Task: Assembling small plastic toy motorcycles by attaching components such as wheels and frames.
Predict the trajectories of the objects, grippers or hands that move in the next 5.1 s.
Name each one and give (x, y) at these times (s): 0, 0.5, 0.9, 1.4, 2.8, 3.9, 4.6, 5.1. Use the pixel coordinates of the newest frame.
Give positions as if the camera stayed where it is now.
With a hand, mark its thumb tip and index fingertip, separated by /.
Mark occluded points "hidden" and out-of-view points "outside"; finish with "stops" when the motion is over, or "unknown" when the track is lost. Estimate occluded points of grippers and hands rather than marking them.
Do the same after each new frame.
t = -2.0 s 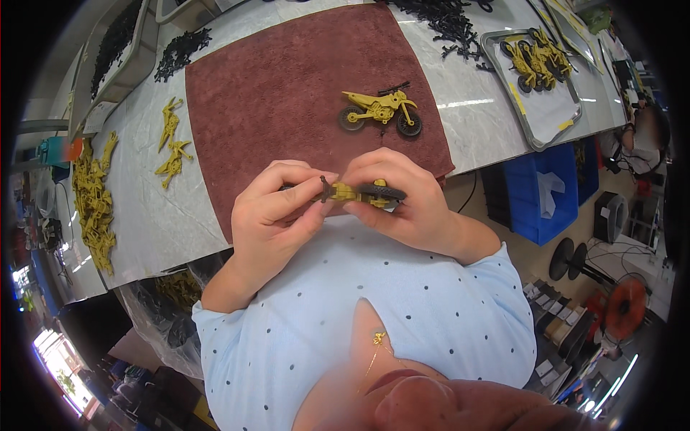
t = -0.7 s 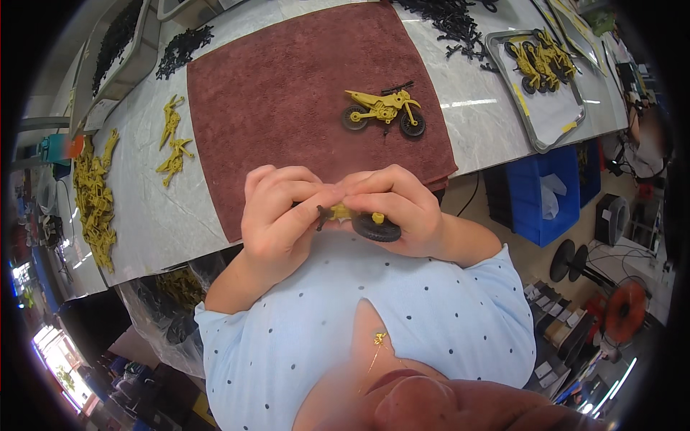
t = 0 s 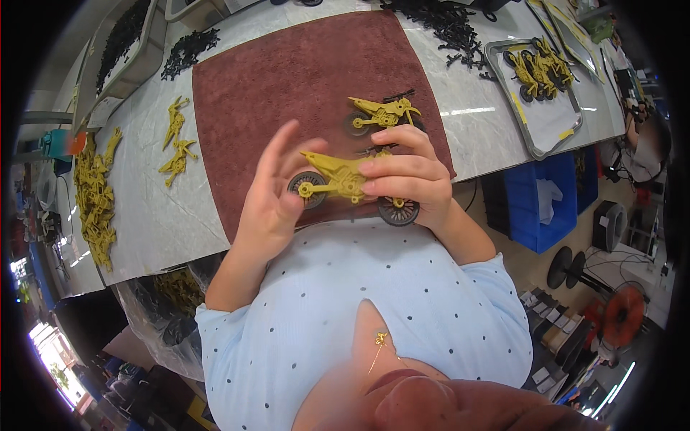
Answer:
yellow toy motorcycle with black wheels: (347, 181) (348, 171) (341, 178) (346, 166) (384, 134) (395, 100) (505, 65) (519, 67)
yellow toy motorcycle with black wheels: (385, 112) (385, 112) (385, 112) (385, 112) (385, 112) (416, 92) (519, 66) (525, 59)
left hand: (320, 190)/(309, 131) (332, 182)/(313, 139) (333, 191)/(324, 162) (322, 165)/(325, 147) (342, 188)/(350, 125) (358, 150)/(347, 95) (325, 126)/(340, 108) (319, 160)/(330, 131)
right hand: (368, 194)/(367, 178) (379, 164)/(362, 147) (354, 192)/(352, 158) (361, 157)/(354, 152) (398, 127)/(389, 122) (422, 95)/(432, 76) (514, 60)/(528, 71) (517, 61)/(557, 79)

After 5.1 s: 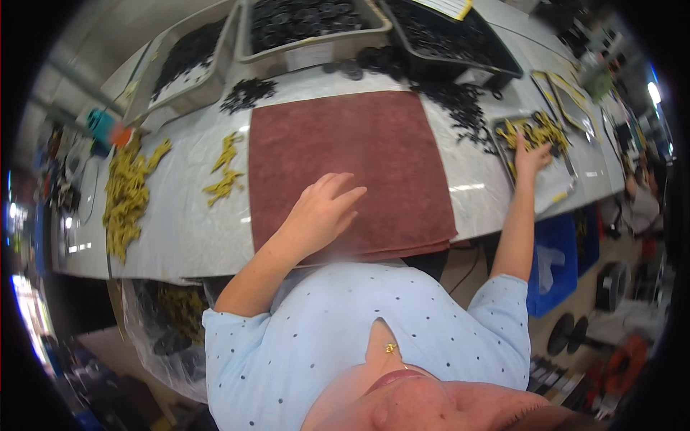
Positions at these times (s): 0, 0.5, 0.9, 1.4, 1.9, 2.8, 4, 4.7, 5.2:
pile of yellow plastic motorcycle frames: (127, 194) (127, 194) (127, 194) (133, 196) (136, 196) (172, 198) (163, 189) (168, 192) (168, 192)
yellow plastic motorcycle frame: hidden hidden hidden hidden hidden hidden (204, 128) (289, 170) (294, 164)
left hand: (344, 211)/(356, 189) (237, 171)/(228, 150) (193, 158)/(178, 143) (101, 228)/(100, 233) (114, 218)/(118, 223) (110, 194)/(110, 197) (220, 235)/(210, 207) (296, 174)/(307, 155) (301, 186)/(310, 161)
right hand: (514, 132)/(549, 143) (490, 134)/(530, 131) (410, 165)/(429, 141) (402, 155)/(412, 131) (135, 187)/(136, 167) (214, 184)/(189, 172) (226, 137)/(225, 121) (312, 211)/(302, 166) (308, 210)/(302, 165)

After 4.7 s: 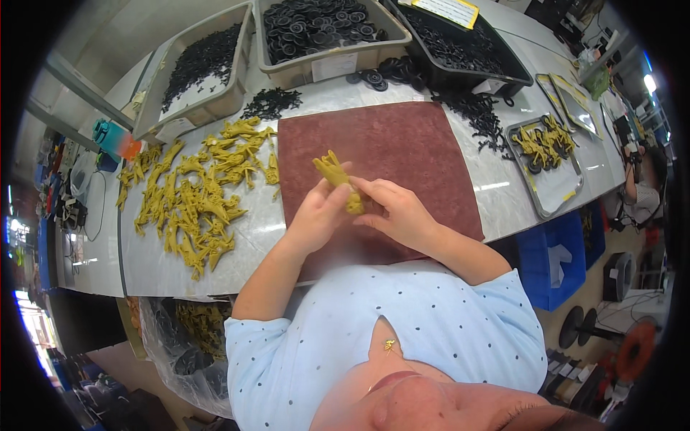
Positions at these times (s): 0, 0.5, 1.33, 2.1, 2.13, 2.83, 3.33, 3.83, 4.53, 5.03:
yellow plastic motorcycle frame: (340, 181) (348, 170) (290, 187) (286, 196) (286, 197) (306, 134) (307, 128) stops
yellow plastic motorcycle frame: hidden hidden hidden hidden hidden hidden (240, 125) (238, 122) (249, 140) (321, 153)
left hand: (346, 185)/(349, 165) (349, 197)/(352, 171) (339, 222)/(326, 172) (324, 218)/(317, 188) (324, 219)/(317, 190) (295, 218)/(266, 179) (289, 211)/(269, 177) (274, 198)/(252, 179) (272, 146)/(262, 134) (323, 169)/(328, 165)
right hand: (359, 221)/(350, 177) (355, 221)/(349, 176) (336, 208)/(321, 190) (327, 209)/(311, 203) (328, 211)/(311, 205) (343, 131)/(345, 131) (273, 128)/(262, 119) (251, 131)/(253, 120) (290, 169)/(285, 163) (341, 147)/(331, 147)

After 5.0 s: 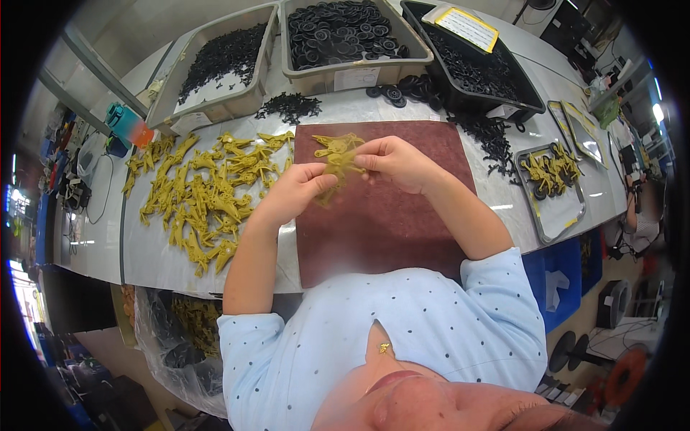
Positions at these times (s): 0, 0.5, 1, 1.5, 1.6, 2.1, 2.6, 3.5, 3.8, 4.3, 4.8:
yellow plastic motorcycle frame: (336, 141) (336, 141) (336, 141) (336, 141) (336, 141) (330, 141) (314, 148) stops
yellow plastic motorcycle frame: (340, 164) (347, 154) (353, 147) (398, 138) (398, 140) (387, 142) (394, 139) stops
yellow plastic motorcycle frame: hidden hidden hidden hidden hidden hidden hidden (340, 135) (354, 149) (377, 162) (448, 134)
left hand: (339, 180)/(343, 176) (363, 177)/(344, 140) (318, 179)/(296, 150) (309, 199)/(281, 172) (313, 184)/(292, 154) (321, 150)/(329, 135) (265, 137)/(271, 126) (297, 132)/(294, 119) (366, 178)/(357, 128) (377, 183)/(372, 148) (303, 193)/(284, 173)
right hand: (357, 160)/(347, 159) (361, 164)/(349, 160) (373, 154)/(363, 151) (421, 141)/(415, 132) (423, 139)/(421, 131) (408, 136)/(419, 135) (400, 139)/(418, 117) (364, 143)/(350, 138) (372, 161)/(360, 147) (388, 170)/(377, 154) (464, 135)/(464, 134)

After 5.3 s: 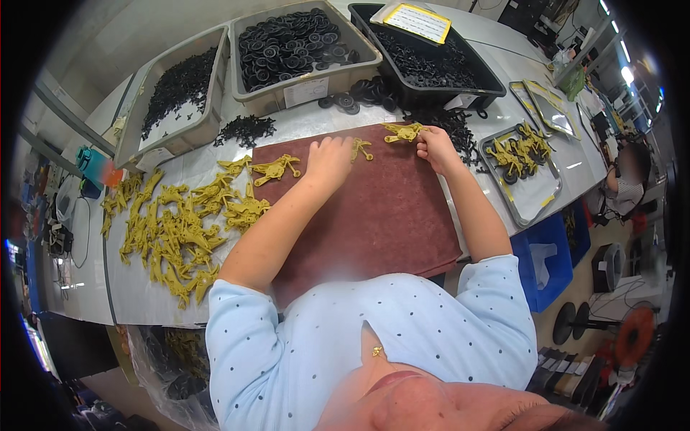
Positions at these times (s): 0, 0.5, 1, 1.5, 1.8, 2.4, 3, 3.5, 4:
yellow plastic motorcycle frame: (355, 148) (345, 152) (339, 154) stops
yellow plastic motorcycle frame: (403, 133) (393, 142) stops
yellow plastic motorcycle frame: hidden hidden hidden (210, 175) (248, 198) (263, 216) (292, 196) (284, 194) (287, 212)
left hand: (346, 162)/(348, 141) (333, 164)/(337, 145) (212, 209)/(209, 189) (214, 188)/(210, 159) (254, 203)/(247, 172) (278, 233)/(272, 189) (268, 217)/(249, 189) (263, 216)/(246, 191) (250, 215)/(250, 177)
right hand: (419, 132)/(415, 129) (411, 139)/(410, 133) (326, 193)/(310, 177) (271, 206)/(262, 189) (267, 196)/(256, 202) (281, 226)/(283, 221) (313, 191)/(312, 198) (309, 194)/(311, 205) (310, 211)/(321, 227)

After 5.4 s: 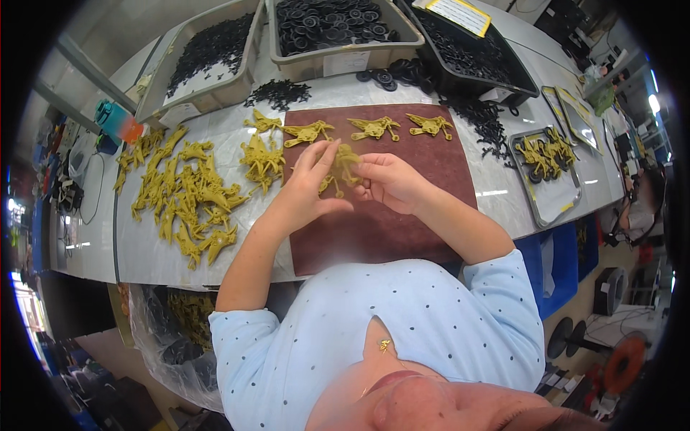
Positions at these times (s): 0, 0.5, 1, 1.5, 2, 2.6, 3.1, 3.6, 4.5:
yellow plastic motorcycle frame: (344, 164) (353, 194) (358, 190) (389, 155) (389, 163) (383, 155) stops
yellow plastic motorcycle frame: hidden hidden hidden hidden hidden hidden (363, 149) (415, 176) (455, 168)
yellow plastic motorcycle frame: hidden hidden hidden hidden hidden hidden (338, 182) (403, 161) (416, 183)
left hand: (340, 195)/(340, 145) (362, 213)/(359, 173) (362, 215)/(360, 172) (269, 142)/(250, 118) (243, 141)/(235, 120) (235, 159)/(238, 150) (357, 143)/(365, 141) (406, 152)/(402, 134) (407, 183)/(403, 171)
right hand: (357, 163)/(347, 170) (365, 201)/(351, 207) (370, 198)/(362, 207) (414, 150)/(408, 154) (400, 169)/(412, 148) (363, 163)/(364, 130) (369, 160)/(367, 143) (434, 155)/(419, 150) (465, 144)/(455, 142)

